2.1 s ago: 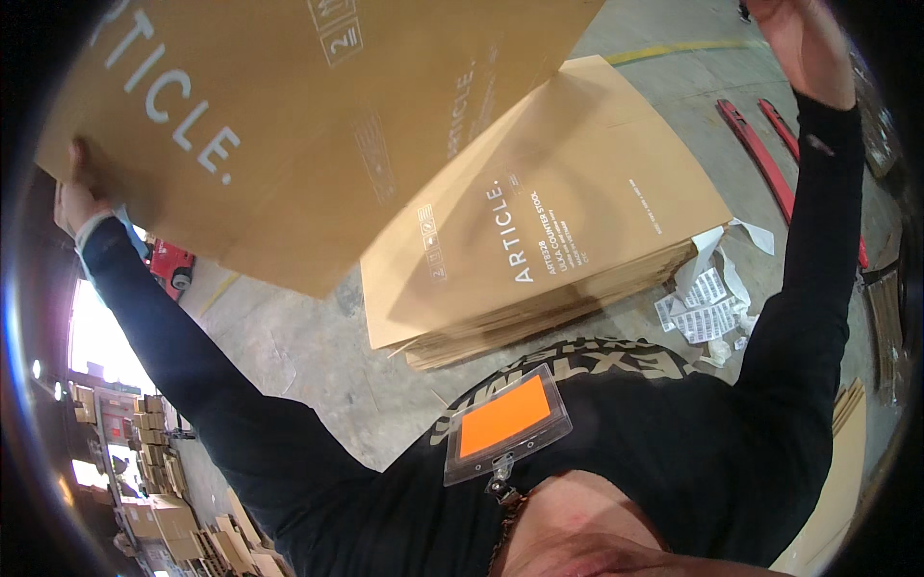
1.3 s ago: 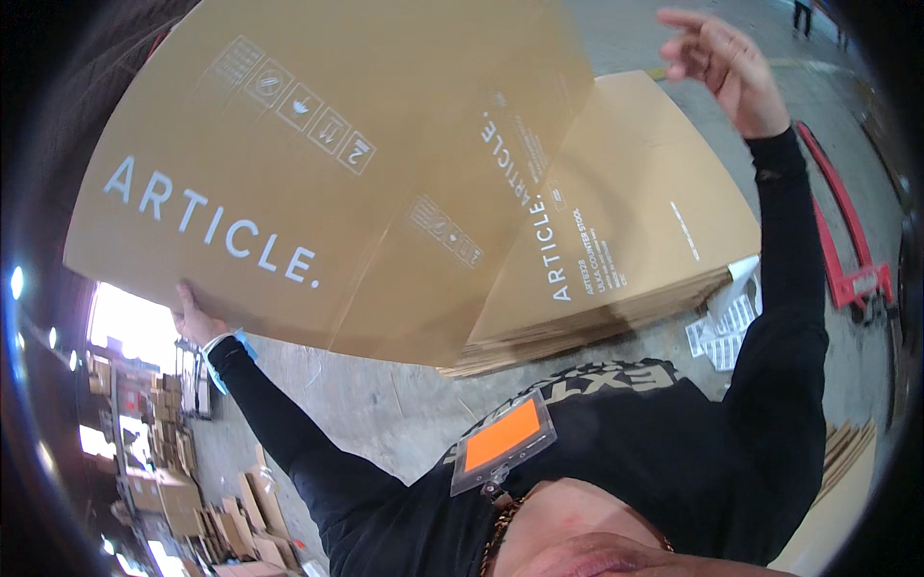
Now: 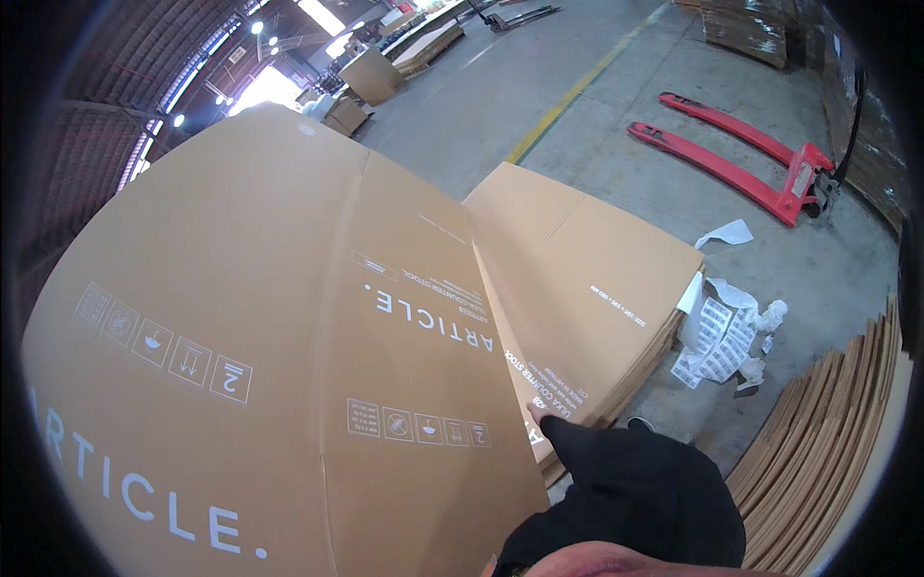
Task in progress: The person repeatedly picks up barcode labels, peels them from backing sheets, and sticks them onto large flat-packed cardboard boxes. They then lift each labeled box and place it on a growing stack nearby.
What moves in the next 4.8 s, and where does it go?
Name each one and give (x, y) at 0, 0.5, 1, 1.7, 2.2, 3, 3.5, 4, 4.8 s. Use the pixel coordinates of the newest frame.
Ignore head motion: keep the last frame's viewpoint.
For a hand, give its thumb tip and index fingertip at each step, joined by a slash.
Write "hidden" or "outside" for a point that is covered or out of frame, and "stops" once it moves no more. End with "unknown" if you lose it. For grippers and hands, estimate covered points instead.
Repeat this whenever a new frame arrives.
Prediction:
large flat cardboard box: (296, 346) (304, 341) (367, 345) (521, 302) stops
long label backing sheet: (696, 317) (696, 317) (696, 317) (696, 317) (696, 317) (721, 309) (736, 303) stops
left hand: outside (196, 550)/(190, 545) (206, 431)/(200, 437) (473, 504)/(465, 491) (564, 447)/(560, 437) (713, 331)/(706, 332) (725, 334)/(728, 335) (744, 338)/(740, 338) (745, 331)/(739, 330)
right hand: (516, 402)/(522, 410) (568, 394)/(577, 410) (538, 450)/(524, 458) (496, 500)/(494, 507) (665, 411)/(670, 415) (742, 341)/(742, 338) (743, 346)/(745, 342) (743, 361)/(752, 350) (753, 341)/(759, 335)

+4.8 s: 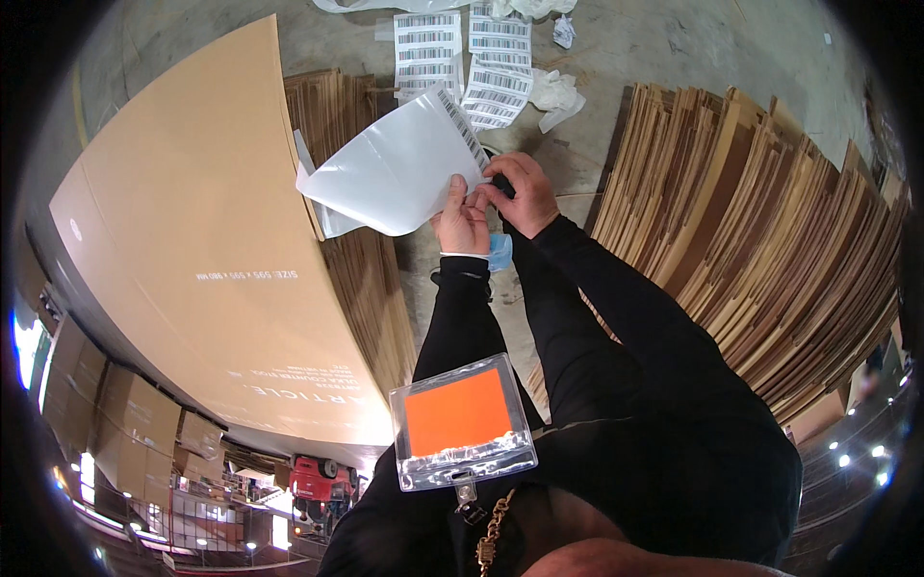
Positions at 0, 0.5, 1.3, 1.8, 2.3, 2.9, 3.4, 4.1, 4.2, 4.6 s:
long label backing sheet: (404, 166) (406, 173) (426, 160) (426, 160) (426, 160) (426, 160) hidden hidden hidden hidden
white barcode label: (471, 156) (587, 92) (240, 528) (255, 557) (274, 530) (241, 506) (234, 442) stops
left hand: (455, 179)/(443, 166) (462, 193)/(438, 185) (411, 343)/(403, 350) (306, 437)/(306, 436) (312, 444)/(311, 442) (289, 410)/(285, 394) (256, 385)/(253, 371) (258, 383)/(253, 372) (258, 383)/(253, 372) (257, 379)/(256, 365)
right hand: (483, 186)/(490, 171) (613, 89)/(620, 89) (432, 294)/(431, 262) (308, 388)/(310, 359) (293, 396)/(296, 379) (229, 373)/(232, 364) (218, 363)/(212, 354) stops

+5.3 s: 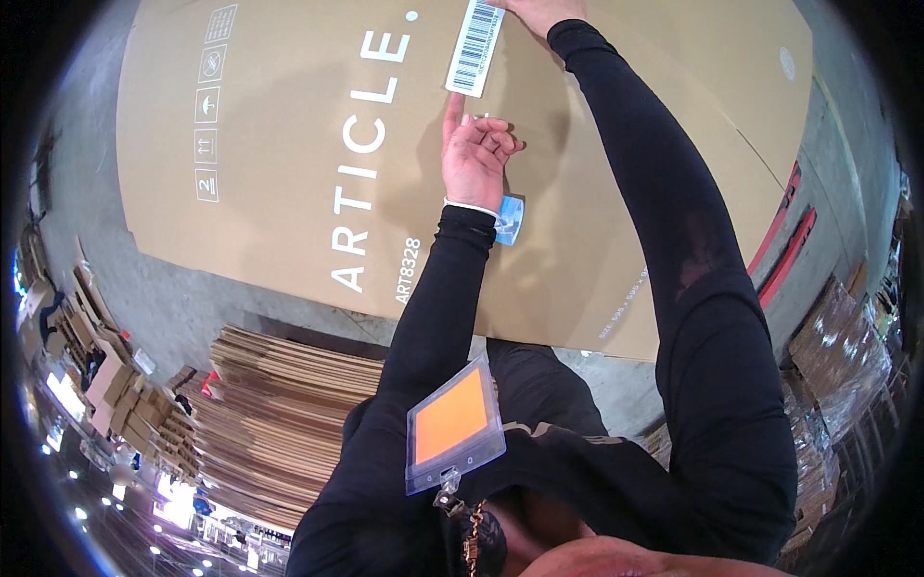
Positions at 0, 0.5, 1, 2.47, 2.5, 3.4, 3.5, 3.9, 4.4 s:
large flat cardboard box: (426, 113) (426, 113) (426, 113) (432, 218) (398, 244) (273, 534) (302, 552) (368, 540) (385, 530)
white barcode label: (475, 46) (473, 63) (478, 71) outside stops
left hand: (466, 118)/(460, 92) (462, 115)/(464, 90) (460, 115)/(480, 90) (299, 346)/(300, 329) (294, 352)/(295, 338) (326, 568)/(318, 566) (353, 572)/(350, 571) (435, 528)/(434, 525) (441, 512)/(439, 510)
right hand: outside (469, 56)/outside (472, 78)/(472, 20) (665, 389)/(653, 352) (658, 382)/(648, 349) (456, 424)/(424, 388) (337, 455)/(306, 426) (247, 486)/(244, 484) (271, 493)/(272, 487)

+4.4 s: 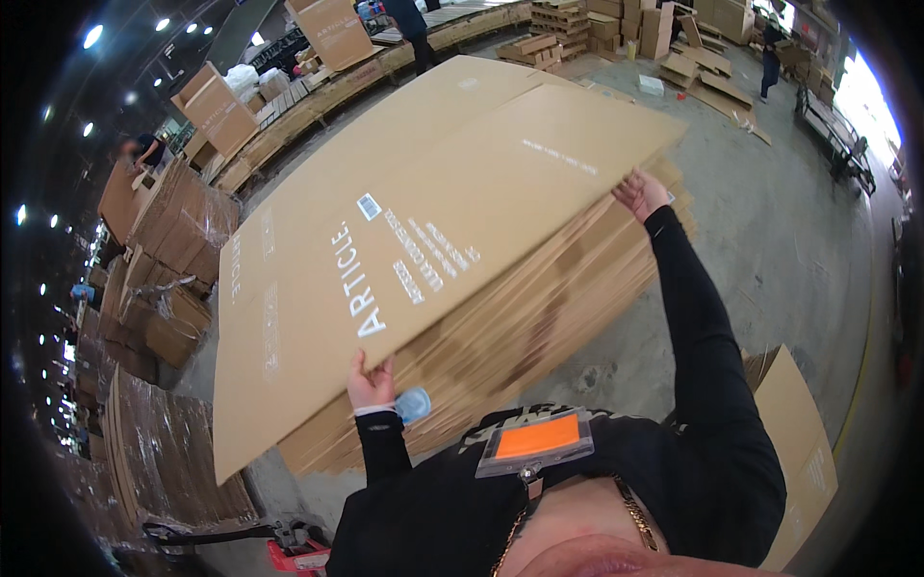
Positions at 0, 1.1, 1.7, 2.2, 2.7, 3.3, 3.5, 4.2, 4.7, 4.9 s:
large flat cardboard box: (397, 216) (272, 177) (363, 232) (297, 425) (297, 425) (297, 425) (297, 425) hidden hidden hidden
left hand: (354, 351)/(355, 339) (240, 187)/(264, 173) (361, 321)/(380, 310) (647, 377)/(645, 384) (707, 499)/(705, 497) (541, 552)/(548, 553) (521, 557)/(529, 557) (546, 572)/(541, 569) (553, 575)/(549, 572) (543, 567)/(542, 566)
right hand: (632, 165)/(622, 166) (737, 502)/(737, 493) (680, 557)/(672, 553) (632, 571)/(632, 567) (533, 531)/(531, 528) (533, 526)/(534, 526) (519, 528)/(520, 529) (512, 576)/(515, 568) (514, 552)/(514, 548) (507, 556)/(508, 553)

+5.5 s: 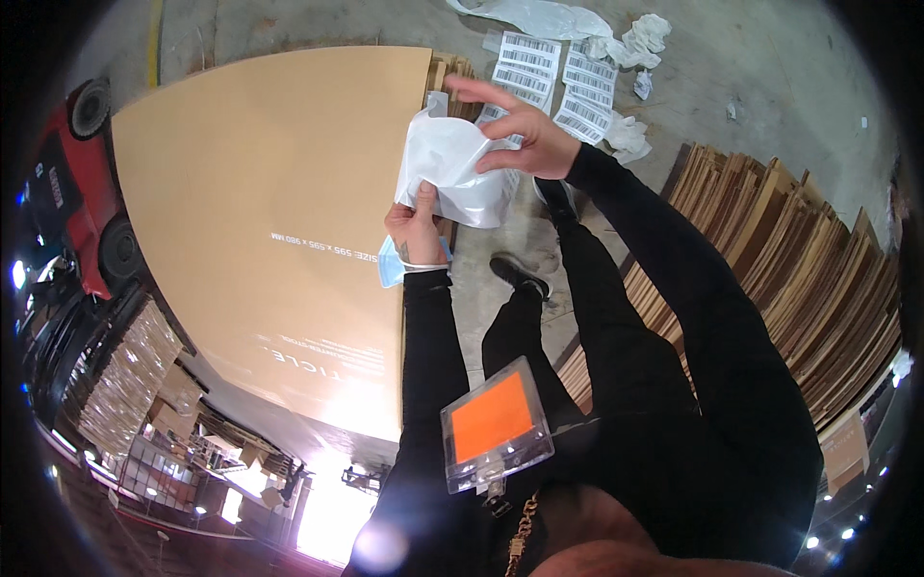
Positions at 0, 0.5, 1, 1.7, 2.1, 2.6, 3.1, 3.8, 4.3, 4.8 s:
large flat cardboard box: (267, 231) (267, 231) (336, 290) (278, 282) (310, 318) (322, 315) (320, 302) (328, 315) (332, 321) (345, 296)
long label backing sheet: (455, 166) (459, 175) (452, 182) (441, 218) (460, 234) (463, 230) (472, 233) (464, 240) (479, 232) (463, 212)
left hand: (426, 179)/(426, 177) (442, 78)/(427, 49) (431, 90)/(413, 95) (409, 115)/(397, 113) (448, 181)/(433, 180) (447, 175)/(434, 172) (443, 159)/(435, 154) (434, 169)/(424, 166) (439, 168)/(428, 163) (424, 154)/(401, 130)
right hand: (475, 162)/(466, 145) (469, 153)/(470, 145) (465, 156)/(481, 148) (434, 181)/(426, 149) (412, 182)/(409, 170) (415, 186)/(412, 182) (469, 185)/(464, 159) (480, 210)/(481, 184) (472, 215)/(472, 195) (488, 216)/(484, 180)

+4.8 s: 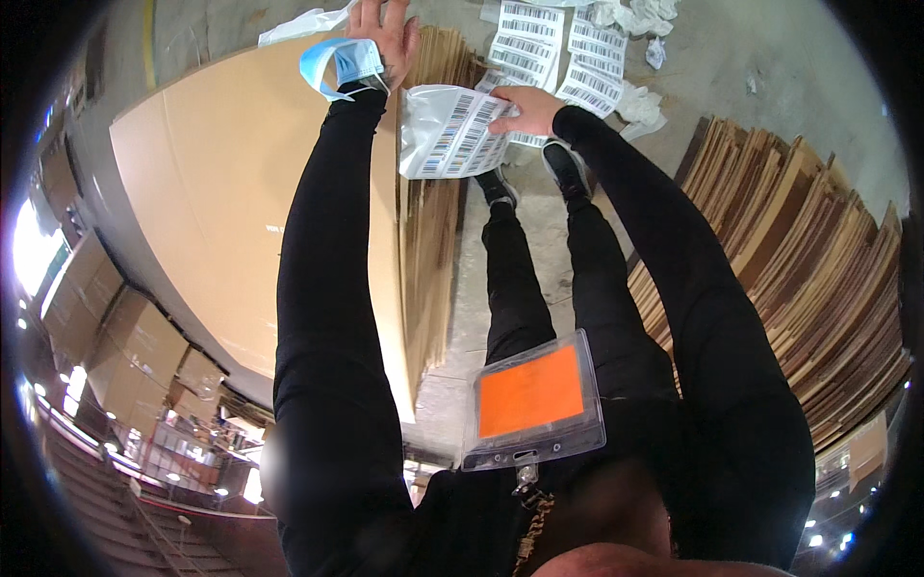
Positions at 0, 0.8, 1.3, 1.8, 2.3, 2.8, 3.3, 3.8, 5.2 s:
long label backing sheet: (455, 133) (456, 107) (461, 103) (468, 100) (470, 97) (476, 99) (507, 132) stops
white barcode label: hidden hidden hidden hidden (442, 152) (571, 84) (502, 210) (440, 318) (289, 353)
left hand: (419, 30)/outside (424, 189)/(431, 173) (424, 181)/(435, 161) (413, 173)/(436, 157) (422, 165)/(432, 160) (425, 164)/(426, 161) (508, 245)/(496, 242) (436, 351)/(436, 350) (316, 380)/(316, 367)
right hand: (485, 130)/(486, 95) (444, 166)/(446, 157) (444, 167)/(448, 157) (442, 167)/(450, 156) (443, 160)/(449, 156) (592, 94)/(597, 81) (528, 206)/(528, 162) (458, 305)/(445, 278) (268, 336)/(272, 330)

